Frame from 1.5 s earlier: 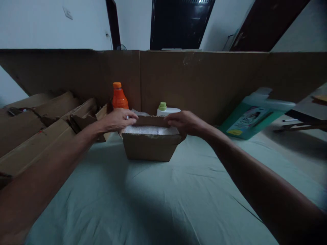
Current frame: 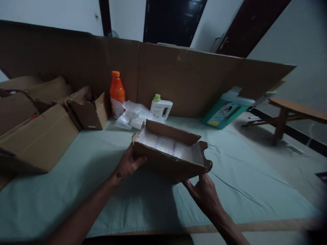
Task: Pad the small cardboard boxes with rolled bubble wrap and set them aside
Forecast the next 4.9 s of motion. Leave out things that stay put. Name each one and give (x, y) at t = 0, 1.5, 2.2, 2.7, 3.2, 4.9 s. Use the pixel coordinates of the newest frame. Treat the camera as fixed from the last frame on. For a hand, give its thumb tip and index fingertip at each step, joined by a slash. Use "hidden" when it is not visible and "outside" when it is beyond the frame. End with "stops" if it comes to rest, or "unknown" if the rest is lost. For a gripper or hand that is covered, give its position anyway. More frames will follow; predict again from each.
small open cardboard box: (171, 155) (264, 144) (240, 134) (224, 127) stops
small cardboard box with red packets: (89, 109) (89, 109) (89, 109) (89, 109) (89, 109) (100, 167)
left hand: (147, 157)/(143, 141) (162, 172)/(164, 159) (163, 174)/(166, 163) (166, 174)/(167, 163) (136, 146)/(138, 140) (83, 199)/(83, 199)
right hand: (183, 174)/(189, 168) (262, 154)/(307, 155) unknown

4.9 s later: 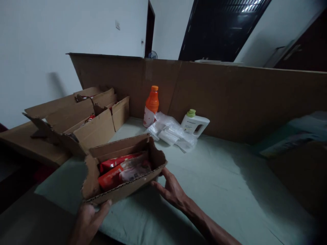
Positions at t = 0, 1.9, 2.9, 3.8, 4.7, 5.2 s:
small cardboard box with red packets: (124, 170) (185, 158) (181, 155) (185, 152) stops
bubble wrap strip: (175, 129) (171, 126) (198, 125) (238, 190) (212, 207) (176, 225)
left hand: (110, 197)/(108, 197) (155, 170)/(154, 154) (153, 171)/(152, 157) (159, 164)/(153, 151) (174, 213)/(170, 196) (160, 199)/(162, 200)
right hand: (152, 181)/(151, 167) (174, 119)/(172, 119) (209, 125)/(210, 124) (198, 172)/(196, 158) (225, 212)/(219, 204) (197, 222)/(190, 214)

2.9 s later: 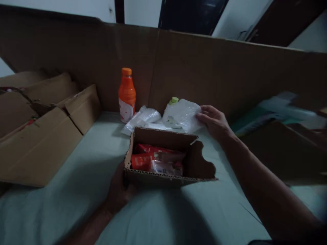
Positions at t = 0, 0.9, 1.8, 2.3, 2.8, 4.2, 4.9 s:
small cardboard box with red packets: (166, 162) (181, 169) (169, 169) stops
bubble wrap strip: (182, 116) (225, 187) (202, 215) outside (161, 221) (156, 237) (158, 242)
left hand: (135, 181)/(132, 162) (141, 171)/(133, 155) (161, 242)/(157, 209) (145, 221)/(147, 216) (144, 191)/(144, 195) (143, 192)/(147, 189) outside/(141, 218)
right hand: (194, 116)/(194, 114) (185, 174)/(181, 156) (217, 221)/(210, 210) outside (166, 179)/(156, 167) (185, 236)/(181, 233) outside

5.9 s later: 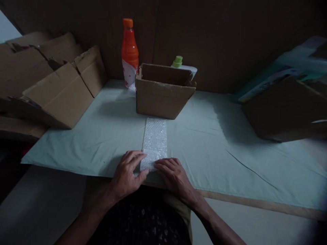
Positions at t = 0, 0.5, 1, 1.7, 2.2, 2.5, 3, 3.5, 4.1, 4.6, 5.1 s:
small cardboard box with red packets: (163, 92) (163, 92) (163, 92) (163, 92) (163, 92) (163, 92) (163, 92) (168, 90) (168, 99) (165, 94) (162, 98)
bubble wrap strip: (154, 145) (154, 147) (150, 150) (152, 154) (149, 157) (156, 165) (168, 158) (195, 76) (160, 89) hidden hidden
left hand: (146, 166)/(148, 155) (144, 161)/(148, 153) (144, 164)/(148, 156) (144, 157)/(145, 150) (146, 165)/(149, 156) (149, 170)/(153, 161) (154, 100)/(158, 81) (150, 99)/(156, 97) (149, 107)/(156, 104) (144, 98)/(152, 84) (148, 107)/(145, 93)
right hand: (159, 170)/(153, 168) (162, 168)/(159, 162) (161, 168)/(157, 161) (157, 166)/(156, 157) (155, 164)/(153, 158) (161, 177)/(161, 144) (174, 156)/(171, 150) (204, 75)/(201, 68) (167, 84)/(166, 81) (167, 81)/(161, 81) (178, 103)/(180, 99)

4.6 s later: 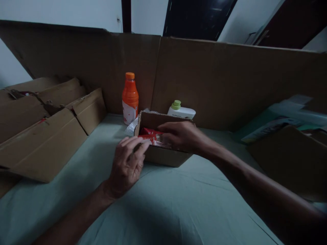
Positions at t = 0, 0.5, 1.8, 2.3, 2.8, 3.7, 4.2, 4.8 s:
small cardboard box with red packets: (163, 143) (158, 137) (188, 188) outside (322, 219) stops
small cardboard box with shiny snack bag: (43, 145) (43, 145) (43, 145) (43, 145) (43, 145) (43, 145) (43, 145) (63, 152)
left hand: (140, 154)/(149, 143) (144, 155)/(141, 137) (195, 220)/(187, 188) outside outside outside (156, 223)/(164, 215) (33, 167)/(47, 164)
right hand: (165, 134)/(158, 132) (179, 154)/(179, 146) outside/(303, 244) outside outside (252, 193)/(249, 183) (148, 170)/(146, 160) (141, 171)/(140, 161)

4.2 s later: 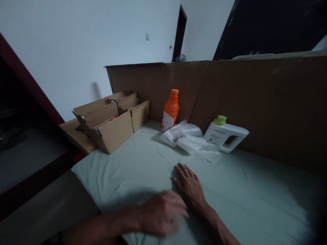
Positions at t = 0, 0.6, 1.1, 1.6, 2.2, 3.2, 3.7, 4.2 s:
small cardboard box with shiny snack bag: (112, 131) (124, 138) (146, 158) (167, 178) (168, 178) (148, 160) (157, 155) (158, 155)
folded bubble wrap piece: (192, 144) (192, 144) (192, 144) (189, 145) (221, 128) (218, 183) stops
bubble wrap sheet: hidden hidden hidden (199, 150) (199, 150) (199, 150) (199, 150) (212, 136)
left hand: (178, 218)/(188, 218) (114, 139)/(118, 141) (121, 171)/(117, 149) (138, 183)/(134, 172) (138, 183)/(135, 172) (140, 175)/(135, 163) (146, 169)/(141, 160) (146, 167)/(142, 159)
right hand: (176, 177)/(176, 168) (170, 174)/(170, 166) unknown

